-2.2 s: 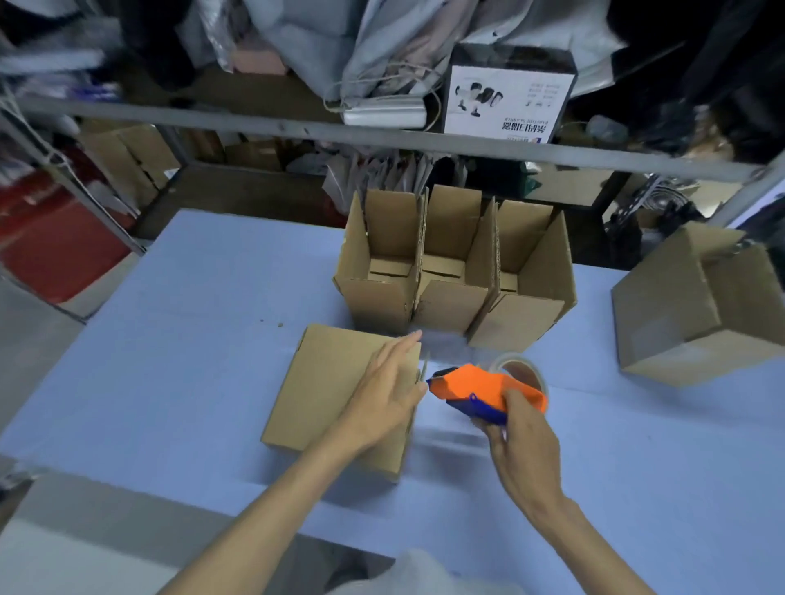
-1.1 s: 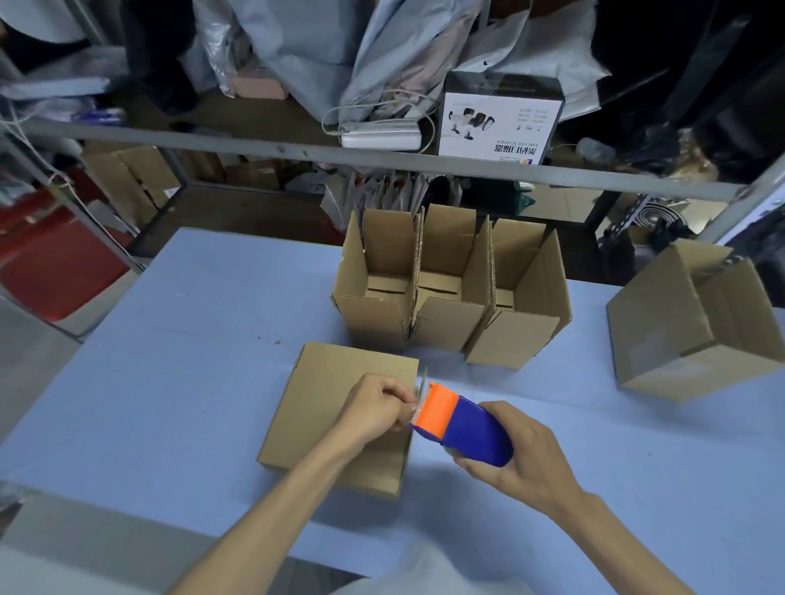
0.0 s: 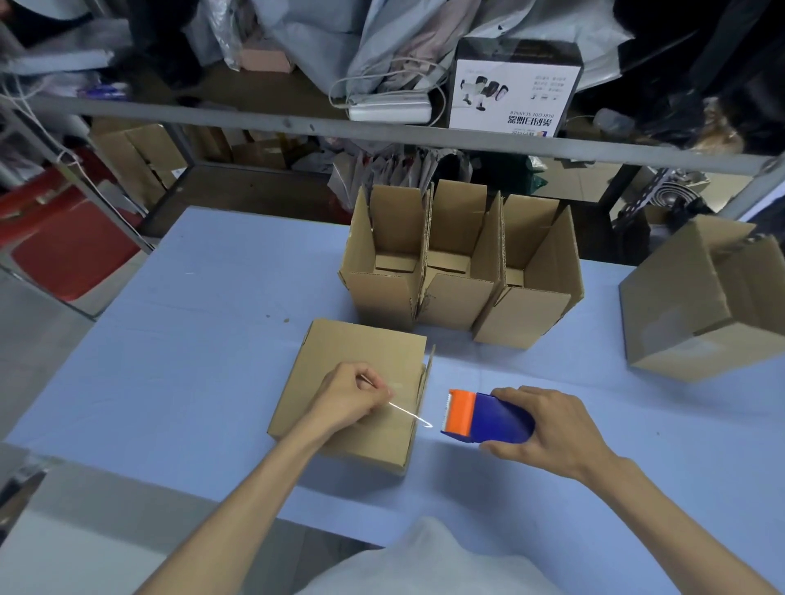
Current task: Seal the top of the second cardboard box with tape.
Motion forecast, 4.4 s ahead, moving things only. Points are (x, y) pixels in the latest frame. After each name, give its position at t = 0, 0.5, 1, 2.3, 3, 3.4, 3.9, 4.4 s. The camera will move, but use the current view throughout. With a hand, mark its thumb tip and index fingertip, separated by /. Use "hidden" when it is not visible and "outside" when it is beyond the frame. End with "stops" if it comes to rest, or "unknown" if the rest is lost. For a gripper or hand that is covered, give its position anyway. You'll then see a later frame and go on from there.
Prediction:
orange and blue tape dispenser: (491, 417) (484, 421) (462, 420) (495, 409) (496, 407) (490, 398) (493, 408) (488, 405)
left hand: (389, 391)/(383, 392) (387, 399)/(382, 401) (401, 401)/(386, 387) (441, 362)/(457, 371) (434, 374)/(438, 380) (428, 373)/(427, 381) (384, 359)/(385, 368) (395, 378)/(390, 380)
right hand: (482, 445)/(490, 398) (480, 447)/(486, 405) (452, 441)/(466, 410) (477, 446)/(494, 367) (478, 449)/(494, 368) (474, 437)/(487, 363) (487, 439)/(495, 399) (480, 432)/(493, 392)

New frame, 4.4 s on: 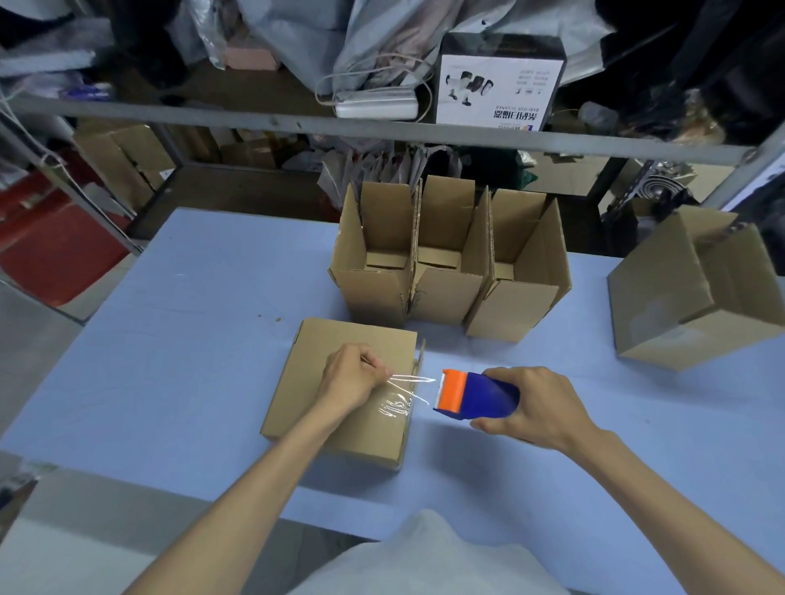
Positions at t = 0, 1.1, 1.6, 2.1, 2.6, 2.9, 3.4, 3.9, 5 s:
orange and blue tape dispenser: (480, 396) (464, 393) (434, 385) (486, 407) (497, 379) (491, 392) (507, 401) stops
brown cardboard box: (342, 390) (342, 390) (342, 394) (341, 393) (343, 395) (342, 394) (400, 368) (376, 388) (376, 378)
left hand: (388, 373)/(382, 375) (392, 381)/(395, 364) (386, 379)/(405, 367) (377, 379)/(405, 369) (399, 384)/(433, 370) (421, 378)/(403, 328) (394, 347)/(351, 335) (359, 379)/(312, 364) (377, 333)/(363, 346)
right hand: (472, 424)/(485, 384) (452, 414)/(462, 371) (443, 397)/(451, 364) (493, 420)/(497, 403) (502, 404)/(499, 355) (483, 410)/(479, 377) (450, 369)/(454, 361) (398, 368)/(436, 340) (384, 342)/(389, 339)

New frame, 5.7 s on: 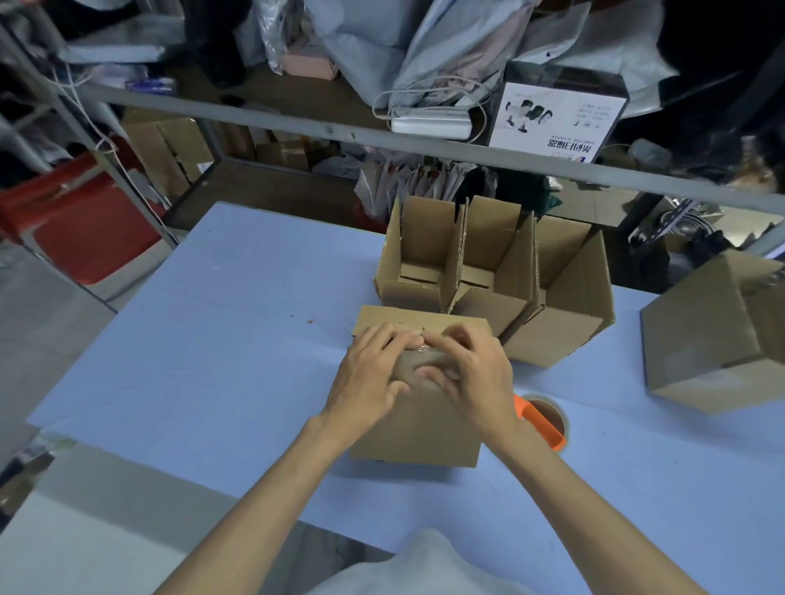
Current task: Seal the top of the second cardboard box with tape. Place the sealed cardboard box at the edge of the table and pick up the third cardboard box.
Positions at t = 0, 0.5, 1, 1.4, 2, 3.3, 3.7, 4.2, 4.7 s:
brown cardboard box: (418, 389) (435, 386) (616, 391) (734, 382) (682, 303) (660, 309) stops
brown cardboard box: (562, 293) (562, 293) (562, 293) (562, 293) (562, 293) (587, 312) (592, 347) (566, 387) (415, 427)
left hand: (409, 394)/(417, 345) (402, 286)/(398, 258) (557, 354)/(562, 365) (673, 353)/(667, 319) (662, 292)/(650, 253) (589, 261)/(615, 255) (574, 243)/(618, 246) (505, 312)/(526, 293) (470, 332)/(481, 334)
right hand: (416, 366)/(429, 332) (481, 349)/(477, 323) (699, 354)/(724, 323) (776, 411)/outside (729, 301)/(727, 270) (635, 320)/(645, 273) (664, 331)/(675, 312) (602, 316)/(623, 307) (484, 354)/(477, 355)

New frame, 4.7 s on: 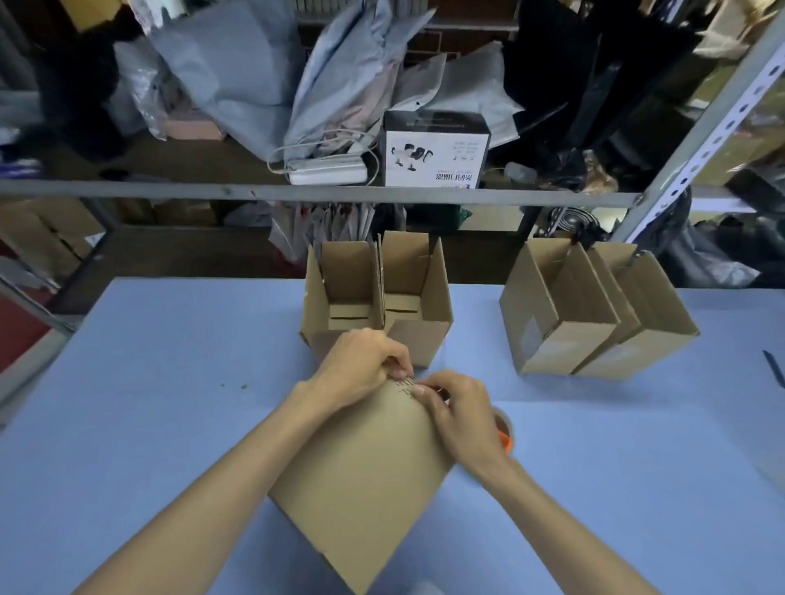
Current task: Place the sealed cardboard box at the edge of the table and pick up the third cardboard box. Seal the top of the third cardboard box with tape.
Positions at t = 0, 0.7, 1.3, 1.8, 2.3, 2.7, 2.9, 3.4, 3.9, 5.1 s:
orange and blue tape dispenser: (500, 434) (500, 434) (467, 431) (477, 404) (461, 431) (454, 438) (455, 439) (437, 439) (460, 455) (458, 449)
brown cardboard box: (365, 478) (345, 471) (330, 460) (329, 472) stops
left hand: (400, 369)/(410, 368) (395, 421)/(402, 418) (397, 466)/(384, 408) (410, 411)/(434, 383) (423, 413)/(428, 412) (393, 419)/(405, 413) (393, 419)/(404, 419) (370, 432)/(386, 432) (358, 438)/(361, 444) (380, 432)/(357, 420)
right hand: (416, 387)/(410, 390) (401, 452)/(408, 463) (455, 452)/(472, 426) (471, 436)/(490, 425) (467, 465)/(471, 418) (467, 473)/(468, 423) (452, 479)/(464, 420) (434, 472)/(442, 427) (460, 494)/(466, 445) (456, 475)/(456, 426)

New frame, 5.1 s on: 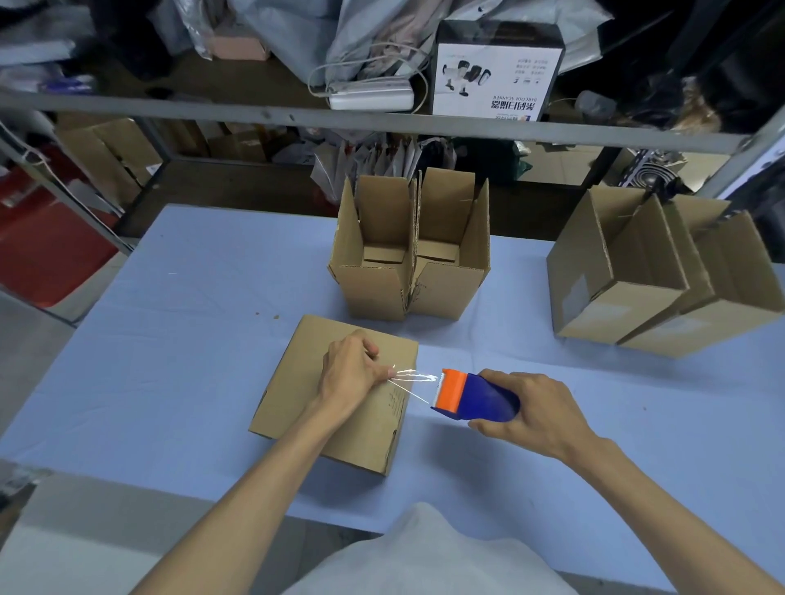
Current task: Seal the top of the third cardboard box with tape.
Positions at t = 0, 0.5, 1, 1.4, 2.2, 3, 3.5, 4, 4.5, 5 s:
orange and blue tape dispenser: (476, 397) (470, 397) (464, 398) (460, 408) (480, 382) (457, 378) (460, 384) (482, 391) (482, 387) (477, 388)
left hand: (398, 371)/(376, 357) (396, 370)/(360, 339) (401, 389)/(404, 375) (401, 389)/(404, 376) (413, 344)/(427, 351) (398, 366)/(406, 366) (395, 372)/(392, 376) (391, 380)/(385, 381) (401, 388)/(383, 330) (401, 382)/(375, 367)
right hand: (471, 422)/(478, 375) (464, 422)/(470, 379) (457, 420)/(463, 378) (449, 411)/(454, 393) (470, 416)/(476, 358) (450, 414)/(450, 349) (458, 421)/(450, 359) (482, 422)/(473, 370) (481, 412)/(475, 361) (476, 412)/(470, 361)

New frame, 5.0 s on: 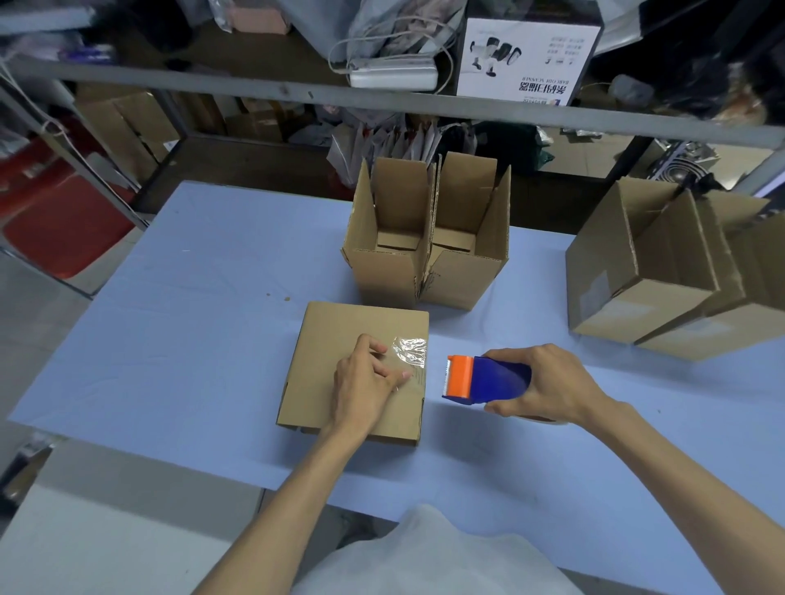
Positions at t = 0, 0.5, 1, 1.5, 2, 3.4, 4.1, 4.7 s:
orange and blue tape dispenser: (488, 380) (484, 385) (482, 386) (514, 351) (508, 368) stops
brown cardboard box: (356, 371) (356, 371) (361, 379) (364, 372) (370, 380) (378, 373) (379, 368) (377, 395)
left hand: (411, 370)/(384, 353) (412, 373)/(393, 344) (418, 380)/(429, 372) (418, 371)/(440, 349) (433, 341)/(440, 317) (371, 331)/(363, 330) (369, 369)/(364, 329) (347, 349)/(299, 309)
right hand: (485, 405)/(482, 353) (482, 406)/(477, 355) (483, 402)/(487, 381) (487, 375)/(483, 334) (438, 386)/(421, 411) (375, 349)/(377, 340) (378, 368)/(386, 328) (419, 345)/(446, 295)

